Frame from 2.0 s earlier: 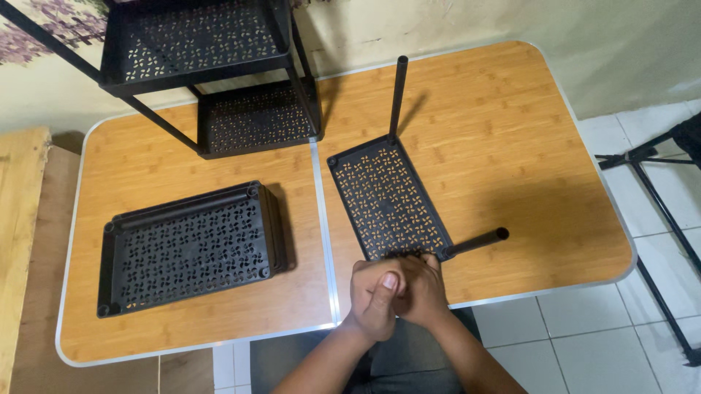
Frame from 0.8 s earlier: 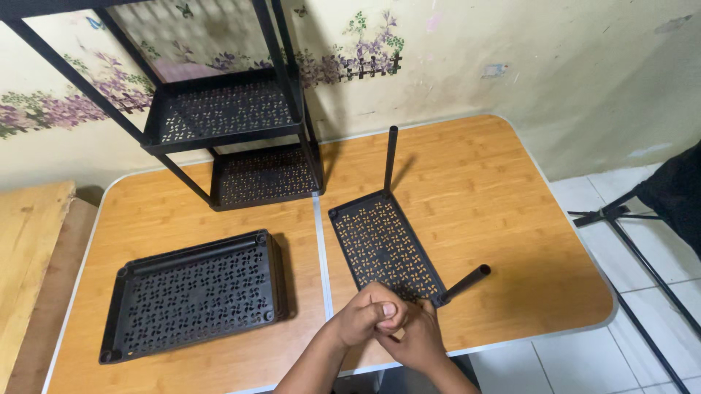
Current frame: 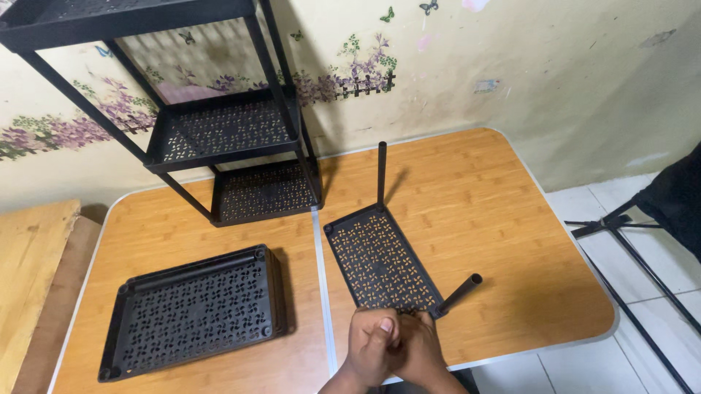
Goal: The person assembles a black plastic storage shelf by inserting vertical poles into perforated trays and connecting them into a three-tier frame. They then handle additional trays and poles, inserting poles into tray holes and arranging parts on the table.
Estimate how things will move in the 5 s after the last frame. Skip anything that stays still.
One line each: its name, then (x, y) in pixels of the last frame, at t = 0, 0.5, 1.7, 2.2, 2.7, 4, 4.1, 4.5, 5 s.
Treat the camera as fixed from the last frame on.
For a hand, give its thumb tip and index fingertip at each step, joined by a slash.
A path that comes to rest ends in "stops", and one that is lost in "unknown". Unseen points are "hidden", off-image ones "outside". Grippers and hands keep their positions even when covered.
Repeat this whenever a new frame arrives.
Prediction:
left hand: (388, 319)/(386, 345) (388, 315)/(379, 339) (390, 313)/(388, 339) (396, 318)/(380, 338) (413, 320)/(390, 337) (404, 318)/(393, 317) (403, 320)/(398, 319) (402, 324)/(380, 342) (406, 331)/(381, 340)
right hand: (379, 346)/(388, 341) (373, 347)/(385, 338) (380, 344)/(388, 332) (371, 349)/(383, 332) (379, 341)/(384, 327) (382, 330)/(384, 317) (382, 328)/(382, 314) (379, 340)/(385, 337) (377, 344)/(383, 330)

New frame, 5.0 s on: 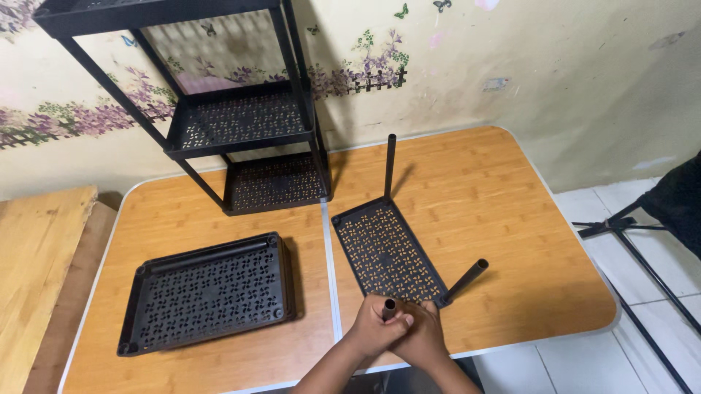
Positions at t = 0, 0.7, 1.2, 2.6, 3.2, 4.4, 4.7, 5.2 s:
left hand: (410, 318)/(386, 326) (415, 309)/(388, 328) (410, 327)/(384, 328) (411, 329)/(387, 328) (409, 329)/(387, 321) (210, 285)/(203, 270) (203, 283)/(194, 267) (207, 279)/(193, 249)
right hand: (381, 331)/(388, 317) (387, 333)/(392, 323) (385, 333)/(392, 327) (386, 334)/(391, 326) (383, 335)/(390, 324) (314, 362)/(320, 342) (255, 318)/(253, 283) (246, 268)/(239, 238)

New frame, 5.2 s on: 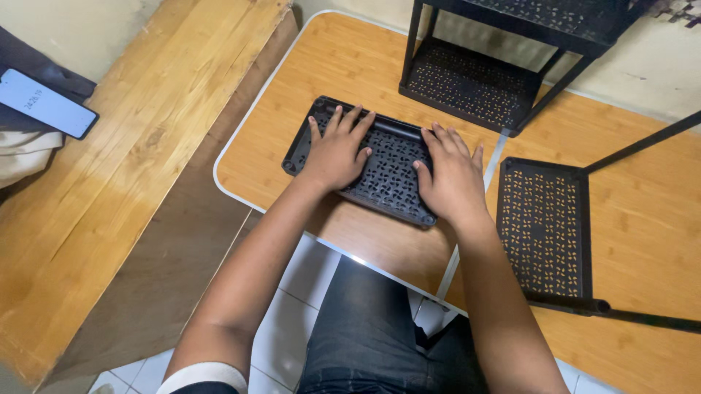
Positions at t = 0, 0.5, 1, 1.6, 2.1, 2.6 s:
black perforated tray with upright poles: (541, 232) (541, 232) (541, 232) (541, 232) (576, 251) (613, 302)
black plastic pole: (383, 125) (390, 123) (390, 143) (402, 148) (447, 200) (537, 245)
left hand: (369, 150)/(371, 112) (365, 146)/(366, 118) (368, 143)/(366, 129) (361, 152)/(353, 131) (407, 203)/(405, 185) (488, 235)/(489, 215)
right hand: (417, 164)/(427, 129) (418, 160)/(419, 134) (422, 155)/(423, 145) (455, 159)/(457, 140) (497, 219)/(502, 201) (596, 277)/(605, 258)

